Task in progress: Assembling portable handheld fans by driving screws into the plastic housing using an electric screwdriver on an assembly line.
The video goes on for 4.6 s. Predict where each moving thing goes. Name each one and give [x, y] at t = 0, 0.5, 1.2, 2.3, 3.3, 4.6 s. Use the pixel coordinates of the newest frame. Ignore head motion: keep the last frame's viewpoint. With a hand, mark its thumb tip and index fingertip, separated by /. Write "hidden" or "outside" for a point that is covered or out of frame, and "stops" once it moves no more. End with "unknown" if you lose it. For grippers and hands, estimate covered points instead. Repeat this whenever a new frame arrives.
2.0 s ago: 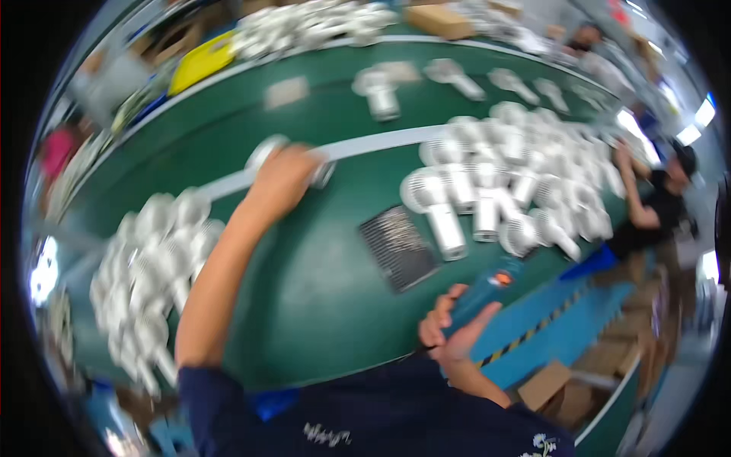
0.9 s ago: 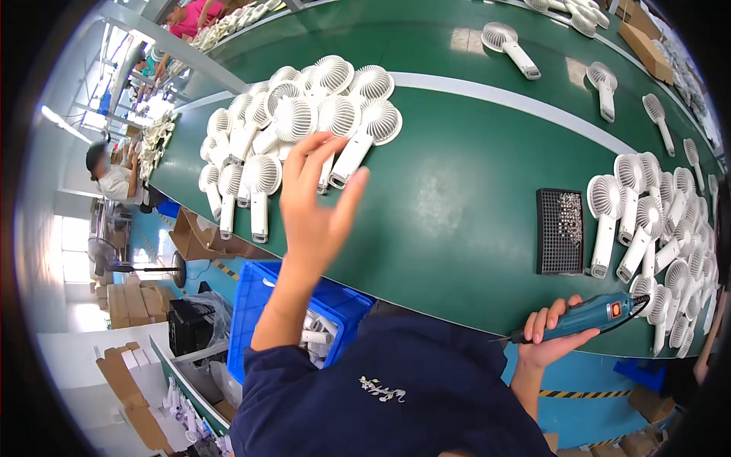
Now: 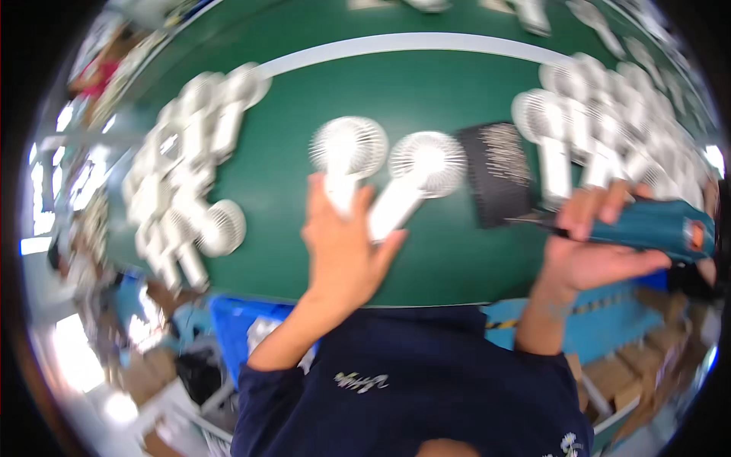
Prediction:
teal electric screwdriver: [640, 226] [613, 122] [610, 142] [640, 184] [633, 214] [600, 294]
white handheld fan: [413, 181] [403, 180] [413, 186] [418, 161] stops
white handheld fan: [345, 166] [339, 169] [348, 163] [368, 187] stops
left hand: [393, 234]/[361, 188] [462, 452]/[481, 439] [391, 256]/[405, 214] [489, 199]/[487, 190] [468, 221]/[470, 209] [442, 253]/[442, 246]
right hand: [662, 282]/[643, 183] [649, 143]/[612, 80] [656, 206]/[599, 95] [662, 225]/[635, 138] [641, 258]/[606, 178] [591, 350]/[549, 233]

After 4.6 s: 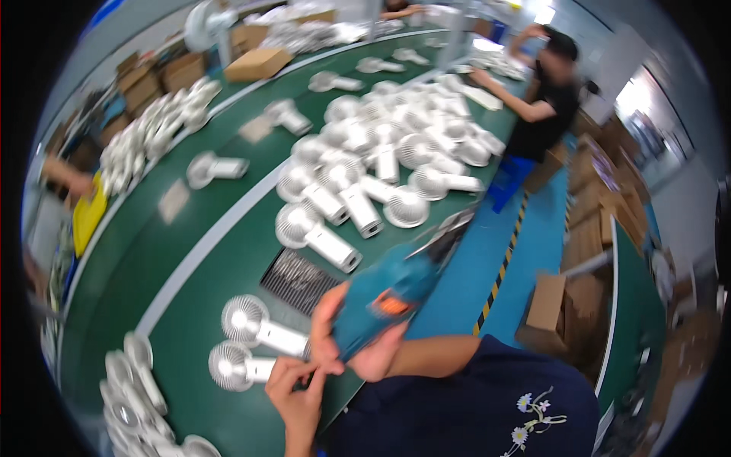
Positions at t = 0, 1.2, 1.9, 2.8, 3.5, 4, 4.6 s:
teal electric screwdriver: [380, 299] [330, 238] [298, 276] [286, 302] [323, 242] [340, 289] [339, 313]
white handheld fan: [262, 328] [248, 334] [234, 326] stops
left hand: [323, 368]/[316, 365] [319, 349]/[293, 329] [303, 353]/[270, 331] [304, 354]/[270, 331] [301, 354]/[271, 333] [310, 357]/[297, 353] [315, 351]/[285, 325]
right hand: [415, 331]/[315, 312] [386, 241]/[296, 224] [337, 271]/[267, 256] [322, 321]/[260, 294] [373, 248]/[289, 223] [382, 302]/[290, 300] [410, 335]/[293, 292]

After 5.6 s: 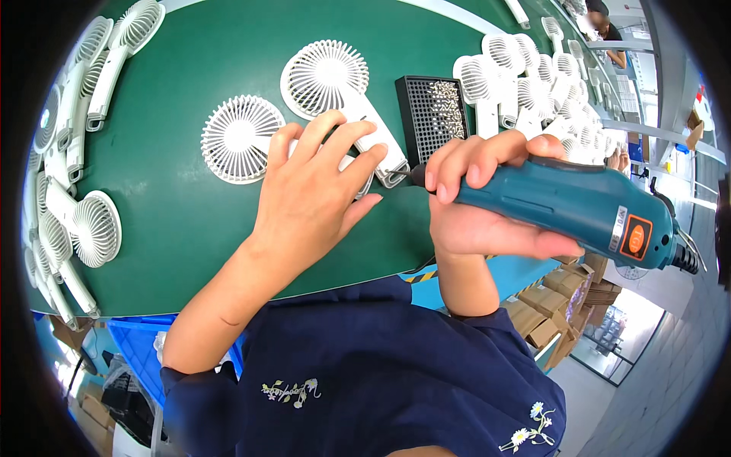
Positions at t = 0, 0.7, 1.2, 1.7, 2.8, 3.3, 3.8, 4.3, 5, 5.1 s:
teal electric screwdriver: [554, 206] [560, 227] [577, 199] [581, 208] [574, 212] [556, 175] [559, 198] [596, 200] [572, 138] [574, 141]
white handheld fan: [346, 105] [348, 105] outside stops
white handheld fan: [265, 146] [265, 146] [265, 146] [305, 183] [306, 195] [308, 196] stops
left hand: [362, 197]/[379, 155] [368, 195]/[379, 152] [396, 48]/outside [369, 196]/[387, 157] [348, 213]/[360, 176] [350, 215]/[364, 175] stops
right hand: [577, 272]/[549, 134] [571, 292]/[555, 162] [590, 244]/[584, 153] [604, 254]/[602, 169] [598, 273]/[580, 148] [589, 240]/[539, 118] [571, 275]/[521, 134] [612, 265]/[619, 156] [594, 188]/[556, 98] [595, 188]/[559, 101]

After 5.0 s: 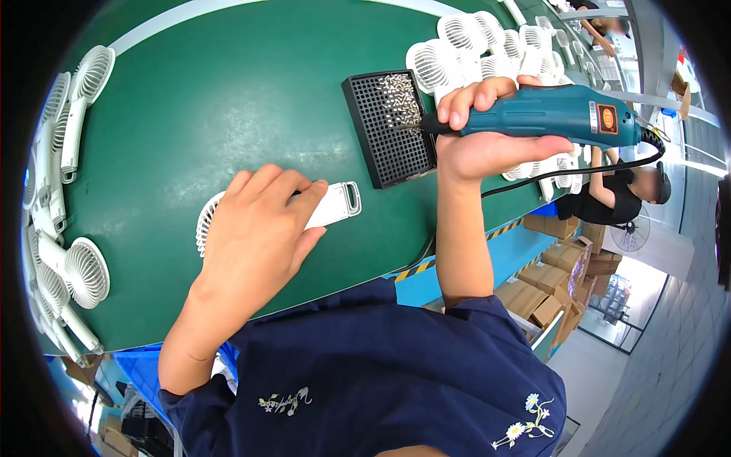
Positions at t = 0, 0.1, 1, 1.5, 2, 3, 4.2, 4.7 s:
teal electric screwdriver: [543, 115] [545, 118] [574, 162] [528, 231] [530, 227] [504, 202] [558, 138] [528, 80]
white handheld fan: [272, 215] [272, 216] [278, 203] [280, 204] [282, 200] outside stops
white handheld fan: [85, 96] [85, 96] [85, 96] [85, 96] [85, 96] [89, 102] [219, 138] [271, 159]
white handheld fan: hidden hidden hidden hidden hidden hidden [164, 104] [207, 119]
left hand: [310, 228]/[323, 185] [310, 228]/[323, 185] [318, 213]/[320, 175] [316, 217]/[323, 174] [317, 213]/[325, 170] [107, 110]/[80, 102] [213, 175]/[182, 148] [270, 214]/[251, 140]
right hand: [574, 168]/[519, 73] [575, 168]/[523, 76] [598, 224]/[582, 97] [557, 291]/[514, 164] [546, 291]/[494, 160] [535, 224]/[493, 158] [580, 180]/[544, 92] [558, 118]/[487, 44]

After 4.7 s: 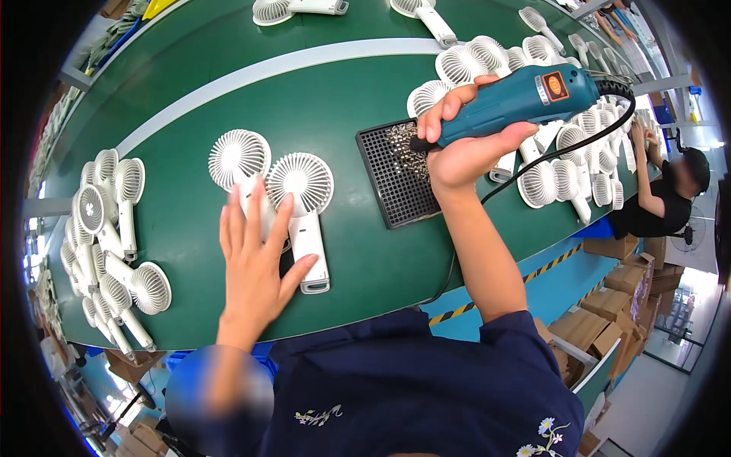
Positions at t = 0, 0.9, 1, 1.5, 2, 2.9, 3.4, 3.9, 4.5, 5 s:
teal electric screwdriver: [514, 103] [512, 200] [508, 209] [499, 212] [518, 273] [478, 322] [469, 340] [537, 139] [520, 134] [487, 311]
white handheld fan: [303, 209] [325, 224] [325, 224] [325, 224] [325, 224] [331, 220] [332, 217] [326, 184] hidden hidden
white handheld fan: [247, 179] [257, 198] stops
left hand: [306, 254]/[284, 194] [352, 263]/[347, 257] [351, 266]/[348, 261] [356, 273]/[353, 267] [349, 288]/[347, 279] [355, 287]/[352, 240] [353, 289]/[356, 234] [352, 253]/[348, 201] unknown
right hand: [548, 136]/[472, 77] [582, 226]/[488, 136] [584, 236]/[485, 146] [570, 245]/[458, 160] [538, 318]/[443, 239] [520, 371]/[456, 271] [499, 373]/[444, 299] [579, 195]/[510, 90] [557, 197]/[466, 90] [546, 377]/[463, 242]

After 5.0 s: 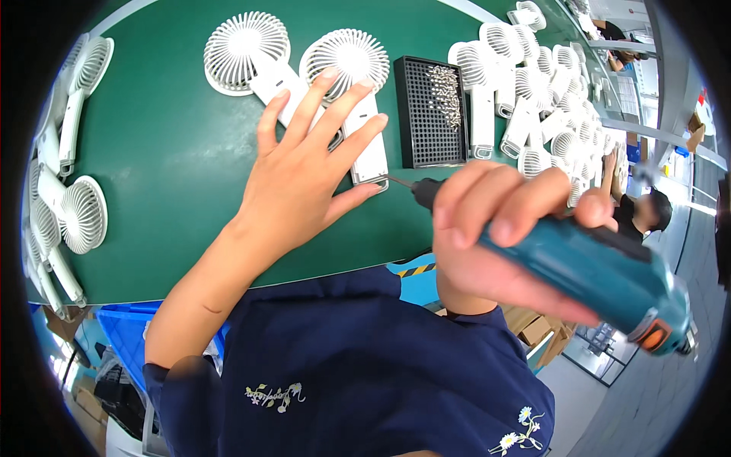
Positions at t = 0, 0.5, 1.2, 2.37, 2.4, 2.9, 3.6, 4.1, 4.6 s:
teal electric screwdriver: [577, 272] [538, 245] [550, 188] [564, 251] [572, 247] [574, 218] [583, 126] [570, 119] [581, 138]
white handheld fan: hidden [354, 102] [348, 103] [355, 98] [353, 98] outside hidden hidden hidden
white handheld fan: [267, 74] [267, 74] [267, 74] [267, 74] [267, 74] [266, 80] [321, 123] stops
right hand: [595, 336]/[614, 204] [552, 322]/[536, 166] [591, 228]/[574, 134] [588, 307]/[588, 186] [595, 306]/[605, 192] [589, 261]/[593, 171] [604, 185]/[576, 72] [602, 176]/[562, 66] [632, 192]/[597, 68]

